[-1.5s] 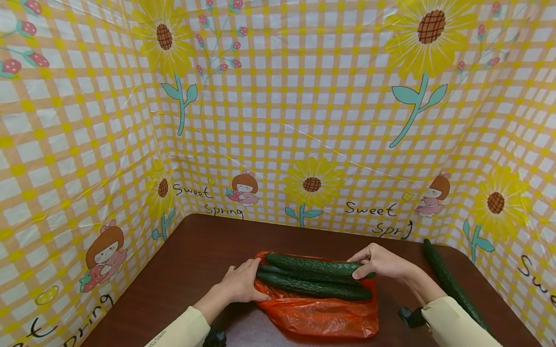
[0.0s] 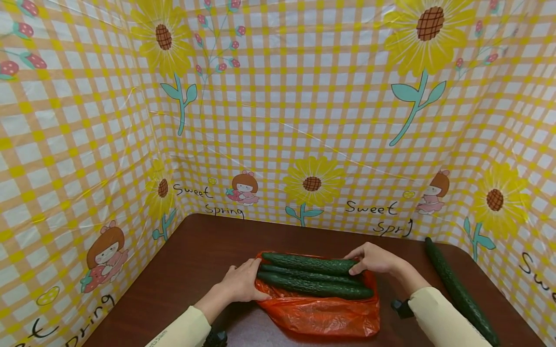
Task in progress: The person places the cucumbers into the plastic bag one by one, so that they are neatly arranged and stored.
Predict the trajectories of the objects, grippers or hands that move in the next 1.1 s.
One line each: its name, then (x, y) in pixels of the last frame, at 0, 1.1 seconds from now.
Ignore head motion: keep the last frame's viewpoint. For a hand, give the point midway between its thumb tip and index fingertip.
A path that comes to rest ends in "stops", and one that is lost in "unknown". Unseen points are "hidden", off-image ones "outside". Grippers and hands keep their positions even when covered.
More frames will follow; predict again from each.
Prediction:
right hand: (359, 263) (376, 260)

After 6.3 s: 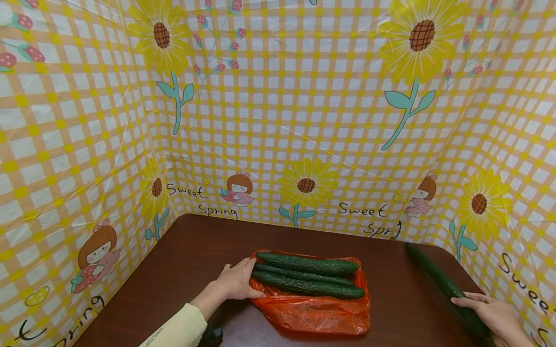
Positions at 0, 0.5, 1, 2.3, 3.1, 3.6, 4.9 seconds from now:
long dark green cucumber: hidden hidden hidden (377, 261) (346, 262) (324, 267) (311, 273)

